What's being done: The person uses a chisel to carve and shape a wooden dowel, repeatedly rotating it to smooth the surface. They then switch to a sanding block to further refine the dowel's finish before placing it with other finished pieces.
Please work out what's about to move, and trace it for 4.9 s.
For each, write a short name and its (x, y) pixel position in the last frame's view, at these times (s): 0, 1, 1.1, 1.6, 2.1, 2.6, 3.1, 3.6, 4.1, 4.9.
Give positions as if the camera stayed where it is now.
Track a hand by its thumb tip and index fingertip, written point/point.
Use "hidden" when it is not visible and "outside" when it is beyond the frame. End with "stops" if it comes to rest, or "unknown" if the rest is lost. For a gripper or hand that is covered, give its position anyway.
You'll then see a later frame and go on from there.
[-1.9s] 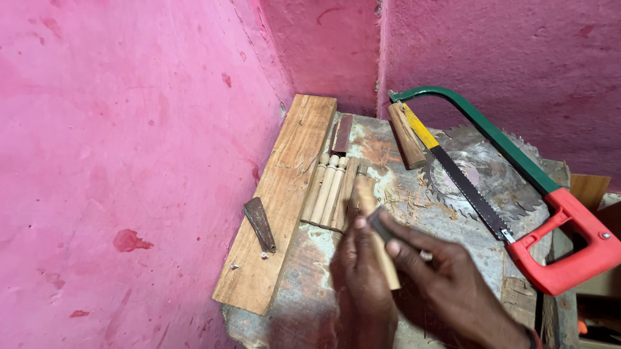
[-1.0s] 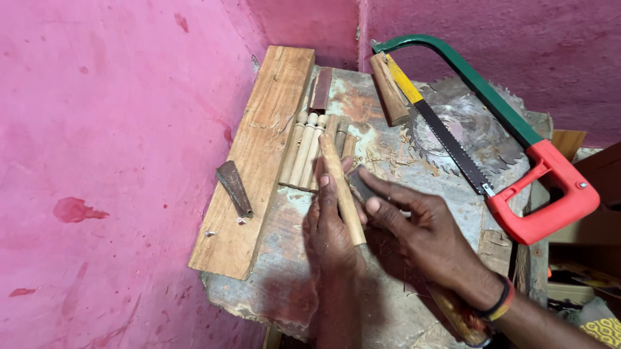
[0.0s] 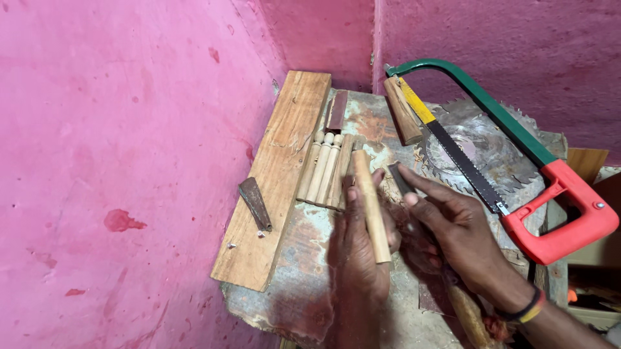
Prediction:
thick tan wooden dowel: (372, 207) (337, 212) (348, 214) (356, 216) (353, 215) (353, 212) (353, 212) (376, 182) (362, 196) (352, 197)
chisel with wooden handle: (441, 260) (469, 235) (465, 234) (448, 225) (444, 228) (447, 229) (448, 228) (440, 219) stops
left hand: (349, 193)/(378, 176) (324, 194)/(325, 183) (336, 192)/(335, 183) (344, 193)/(353, 189) (340, 193)/(355, 193) (339, 190)/(338, 179) (339, 192)/(337, 179) (375, 192)/(365, 179) (344, 191)/(343, 184) (348, 192)/(348, 191)
right hand: (406, 202)/(391, 169) (432, 182)/(428, 149) (425, 189)/(427, 151) (407, 201)/(416, 148) (407, 202)/(419, 164) (409, 199)/(425, 171) (409, 198)/(429, 181) (399, 205)/(395, 162) (394, 216)/(389, 188) (378, 216)/(374, 197)

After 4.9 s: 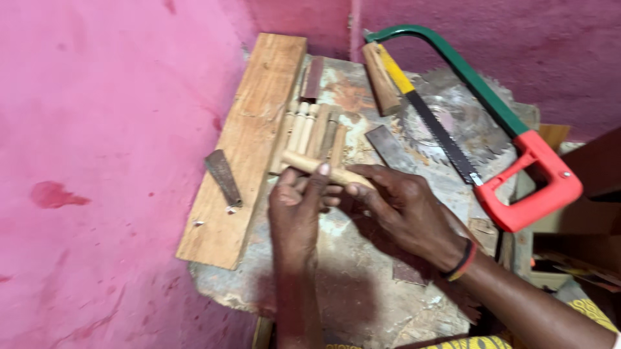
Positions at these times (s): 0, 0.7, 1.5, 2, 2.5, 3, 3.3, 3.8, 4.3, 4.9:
thick tan wooden dowel: (328, 172) (324, 174) (337, 168) (441, 110) (429, 113) (433, 113) (431, 115) (424, 119) (423, 120) (417, 121)
pale knob-topped wooden peg: (305, 137) (305, 137) (305, 137) (305, 137) (305, 137) (305, 137) (305, 137) (312, 142) (319, 140) (319, 140)
pale knob-topped wooden peg: (296, 134) (296, 134) (296, 134) (296, 134) (296, 134) (296, 134) (296, 134) (296, 134) (302, 142) (303, 146)
left hand: (324, 167)/(324, 166) (269, 166)/(280, 157) (276, 161)/(292, 162) (345, 183)/(326, 171) (317, 181)/(307, 173) (325, 179)/(307, 171) (313, 177)/(291, 168) (300, 175)/(280, 165) (301, 176)/(289, 178) (306, 183)/(289, 184)
right hand: (354, 191)/(350, 172) (360, 189)/(354, 169) (362, 188)/(357, 179) (427, 131)/(414, 138) (416, 135)/(402, 143) (422, 137)/(409, 139) (419, 137)/(406, 141) (413, 140)/(400, 147) (412, 141)/(400, 149) (409, 144)/(396, 148)

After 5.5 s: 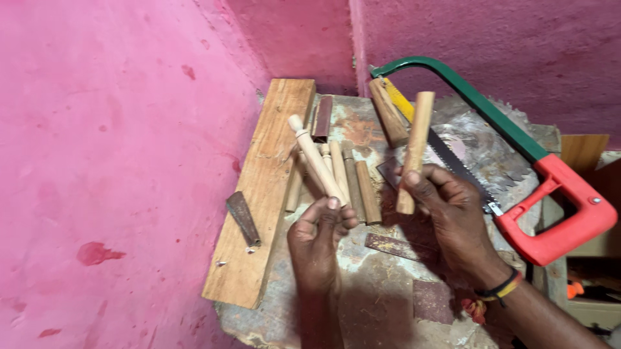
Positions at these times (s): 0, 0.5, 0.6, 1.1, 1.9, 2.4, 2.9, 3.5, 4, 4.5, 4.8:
thick tan wooden dowel: (415, 152) (389, 166) (387, 167) (386, 174) (385, 174) (387, 174) (386, 172) (440, 152) (409, 176) (401, 179) (385, 190)
pale knob-topped wooden peg: (318, 162) (360, 175) (363, 176) (370, 178) (369, 181) (370, 181) (369, 178) (330, 188) (334, 201) (337, 207) (353, 210)
left hand: (332, 203)/(342, 200) (377, 218)/(379, 208) (378, 219)/(379, 209) (381, 223)/(381, 210) (379, 224)/(379, 210) (379, 224)/(379, 210) (379, 223)/(379, 211) (361, 211)/(363, 200) (369, 213)/(367, 207) (347, 204)/(357, 207) (361, 206)/(353, 187)
right hand: (410, 177)/(397, 176) (393, 191)/(379, 190) (390, 191)/(377, 192) (387, 198)/(376, 193) (389, 204)/(377, 196) (390, 205)/(380, 195) (391, 203)/(382, 192) (416, 176)/(409, 165) (447, 171)/(396, 163) (425, 182)/(397, 165) (395, 198)/(383, 169)

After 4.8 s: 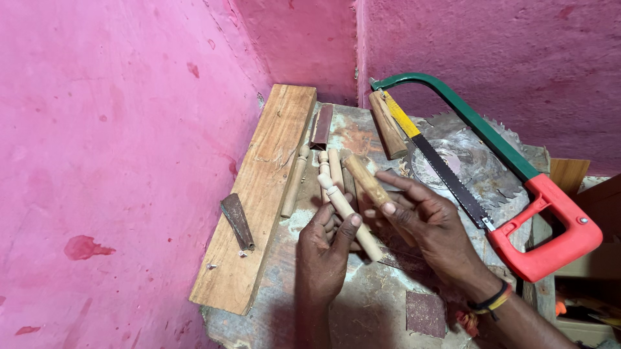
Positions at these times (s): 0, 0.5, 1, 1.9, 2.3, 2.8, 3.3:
thick tan wooden dowel: (380, 200) (371, 207) (371, 207) (373, 210) (369, 210) (361, 216) (367, 215)
pale knob-topped wooden peg: (349, 217) (356, 215) (359, 216) (361, 218) (356, 216) (336, 214) (327, 217)
left hand: (356, 215)/(348, 195) (364, 217)/(365, 208) (367, 218)/(366, 205) (367, 214)/(367, 208) (368, 213)/(362, 206) (337, 205)/(343, 198) (324, 209)/(329, 196)
right hand: (389, 208)/(378, 180) (382, 216)/(368, 189) (381, 216)/(369, 190) (382, 211)/(364, 194) (379, 216)/(360, 195) (374, 231)/(360, 203) (372, 236)/(365, 208)

